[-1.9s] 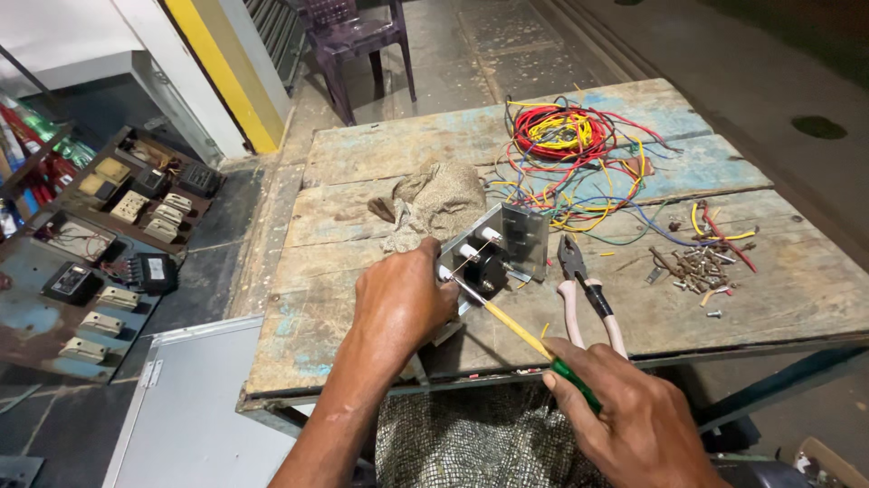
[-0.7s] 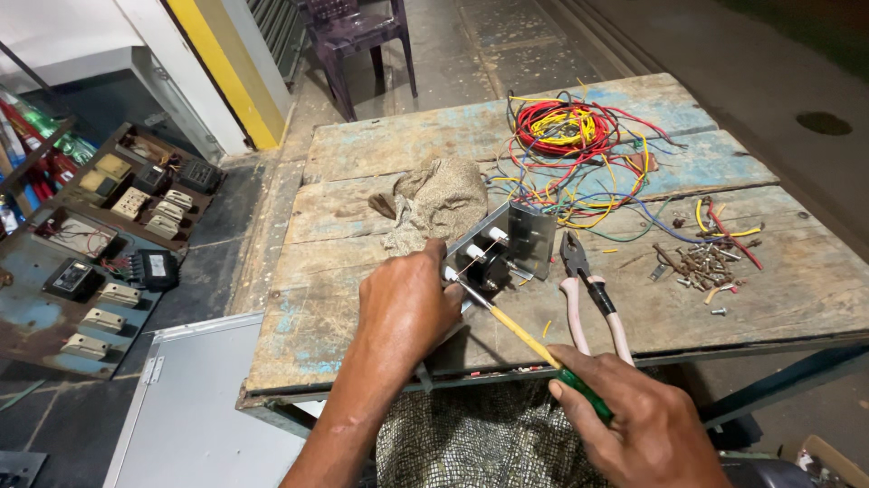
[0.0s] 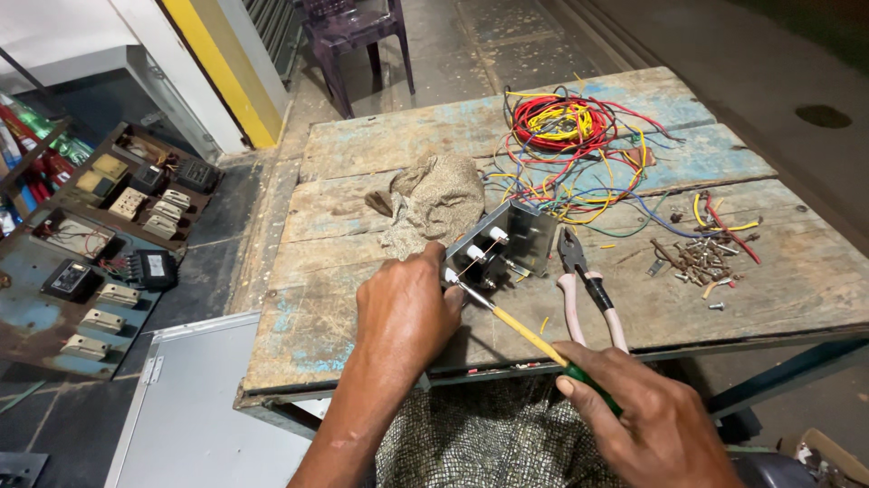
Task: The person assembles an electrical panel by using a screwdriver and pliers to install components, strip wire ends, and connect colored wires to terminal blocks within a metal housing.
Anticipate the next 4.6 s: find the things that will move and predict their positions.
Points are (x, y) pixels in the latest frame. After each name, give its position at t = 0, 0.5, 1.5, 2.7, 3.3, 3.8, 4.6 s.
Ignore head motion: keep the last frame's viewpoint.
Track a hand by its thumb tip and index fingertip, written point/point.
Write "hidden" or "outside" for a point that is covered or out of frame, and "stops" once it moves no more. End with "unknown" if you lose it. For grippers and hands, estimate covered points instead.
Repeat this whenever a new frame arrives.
screwdriver with green handle and yellow shaft: (538, 343) (540, 346) (544, 346) (545, 355) (543, 358) (541, 363) (569, 336)
left hand: (455, 293)/(434, 265) (456, 295)/(435, 267) (461, 297)/(436, 266) (465, 301)/(441, 281) (455, 299)/(440, 277) (453, 299)/(440, 279) (471, 281)/(442, 252)
right hand: (570, 387)/(564, 341) (573, 389)/(579, 352) (580, 389)/(587, 355) (580, 406)/(572, 363) (579, 411)/(568, 366) (572, 397)/(561, 362) (592, 374)/(583, 333)

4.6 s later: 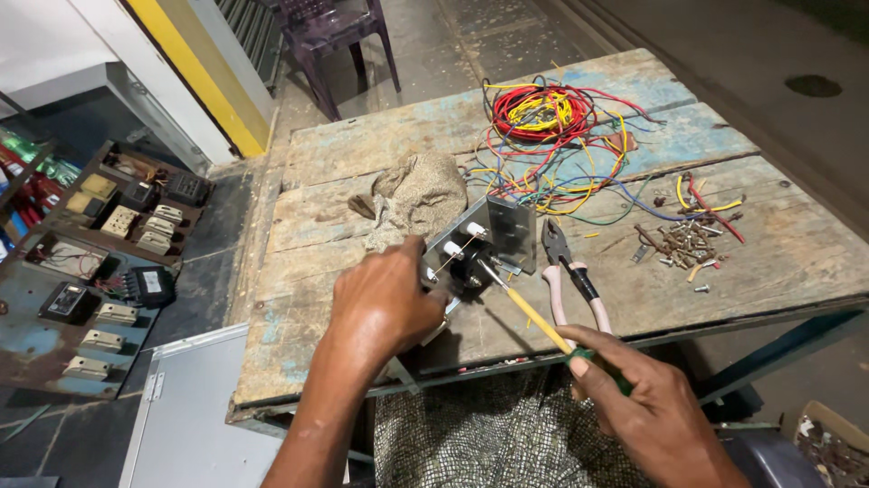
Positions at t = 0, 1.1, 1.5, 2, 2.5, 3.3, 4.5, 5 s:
screwdriver with green handle and yellow shaft: (550, 332) (537, 320) (541, 321) (549, 318) (550, 320) (551, 325) stops
left hand: (445, 284)/(416, 258) (458, 263)/(436, 244) (460, 265)/(438, 247) (461, 266)/(439, 251) (463, 270)/(439, 253) stops
right hand: (573, 369)/(564, 328) (560, 356)/(558, 313) (567, 358)/(561, 318) (582, 351)/(564, 315) (588, 357)/(589, 326) (589, 366)/(592, 335) (587, 370)/(589, 342) (583, 374)/(590, 335)

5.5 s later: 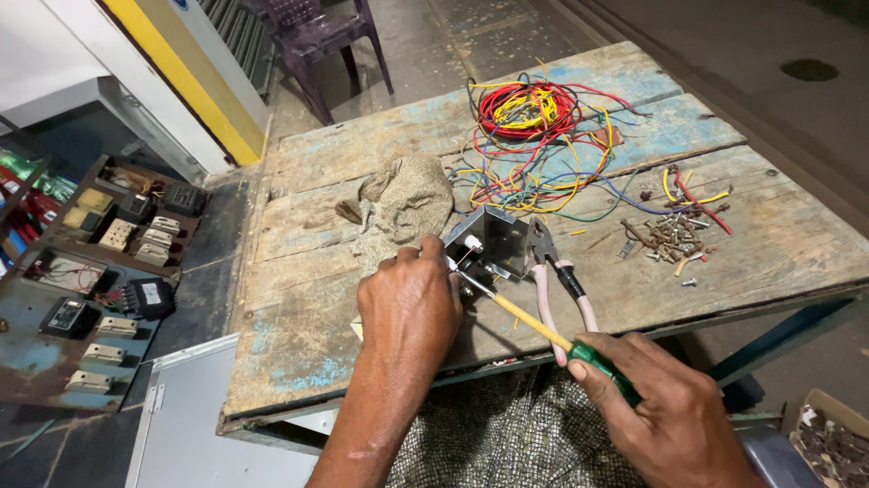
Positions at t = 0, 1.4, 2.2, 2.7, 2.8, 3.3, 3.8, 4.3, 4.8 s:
right hand: (579, 369)/(582, 332) (576, 377)/(586, 349) (580, 377)/(584, 351) (573, 374)/(579, 345) (570, 379)/(584, 348) (583, 375)/(587, 351) (578, 357)/(582, 331) (571, 368)/(576, 337) (560, 377)/(573, 345)

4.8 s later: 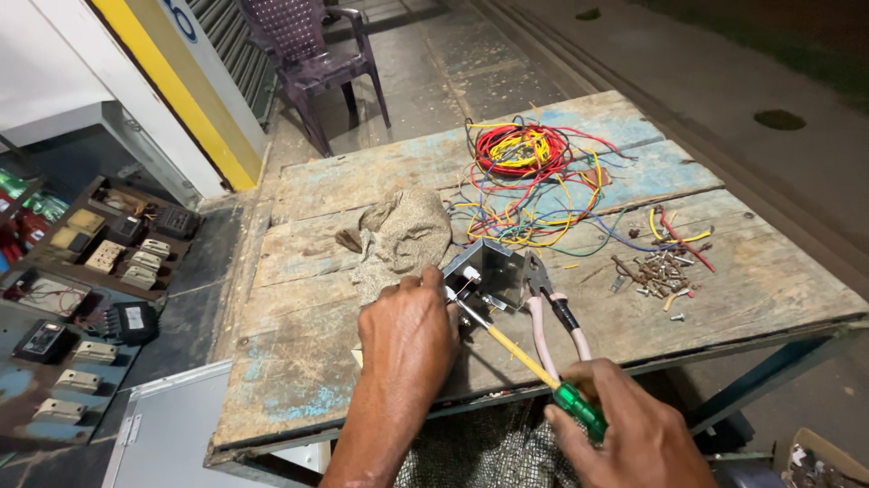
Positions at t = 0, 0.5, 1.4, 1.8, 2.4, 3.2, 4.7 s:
screwdriver with green handle and yellow shaft: (530, 363) (529, 361) (527, 369) (532, 366) (529, 370) (533, 369) (548, 336)
left hand: (455, 312)/(430, 291) (450, 310)/(427, 290) (446, 306)/(429, 290) (444, 307)/(427, 292) (441, 305)/(425, 290) (443, 309)/(427, 292) (475, 283)/(449, 262)
right hand: (555, 409)/(566, 377) (565, 409)/(561, 353) (553, 392)/(532, 368) (557, 408)/(560, 377) (548, 414)/(540, 368) (560, 413)/(555, 365) (570, 368)/(560, 328)

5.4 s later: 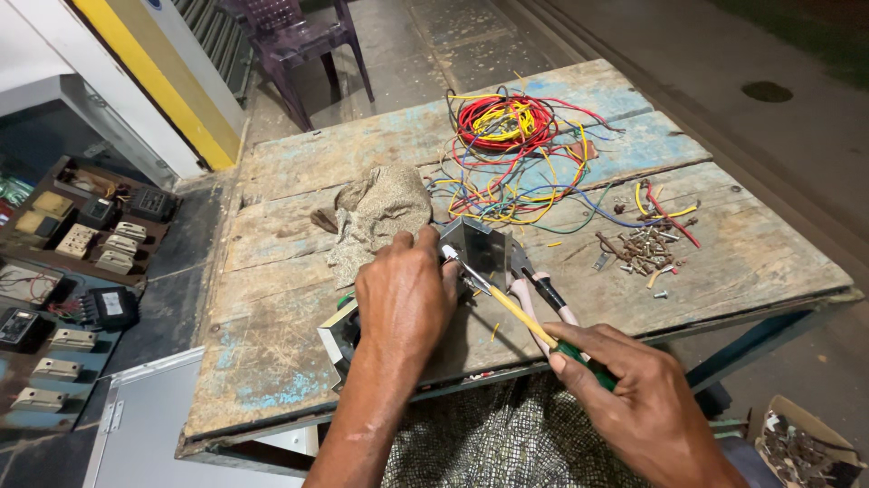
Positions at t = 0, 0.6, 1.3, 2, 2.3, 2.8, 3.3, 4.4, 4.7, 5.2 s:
right hand: (557, 358)/(552, 321) (561, 363)/(558, 332) (571, 370)/(558, 328) (563, 374)/(558, 332) (562, 371)/(560, 328) (576, 367)/(577, 329) (569, 367)/(579, 352) (572, 367)/(585, 347) (562, 372)/(587, 345) (570, 362)/(587, 336)

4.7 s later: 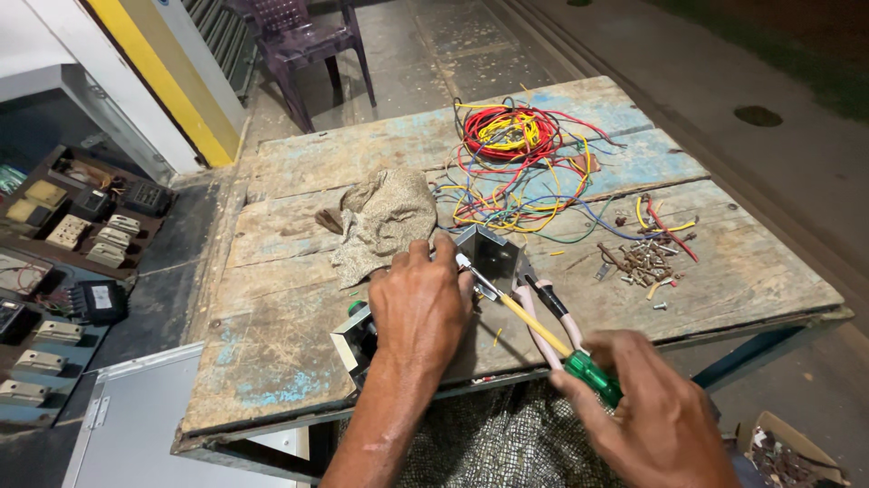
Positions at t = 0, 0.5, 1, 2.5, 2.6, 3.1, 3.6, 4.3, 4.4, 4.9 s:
screwdriver with green handle and yellow shaft: (543, 332) (545, 328) (543, 334) (541, 331) (541, 333) (537, 333) (541, 331) (544, 335) (543, 334) (557, 343)
left hand: (470, 280)/(439, 236) (470, 281)/(439, 238) (470, 284)/(440, 245) (470, 280)/(446, 253) (470, 279)/(447, 254) (472, 281)/(448, 251) (468, 281)/(446, 253) (469, 281)/(448, 255) (468, 281)/(448, 251) (449, 276)/(446, 252)
right hand: (567, 376)/(591, 349) (577, 365)/(593, 341) (573, 360)/(574, 337) (562, 363)/(564, 331) (562, 368)/(564, 344) (565, 374)/(551, 332) (575, 379)/(568, 338) (575, 382)/(572, 340) (575, 377)/(563, 333) (588, 363)/(575, 352)

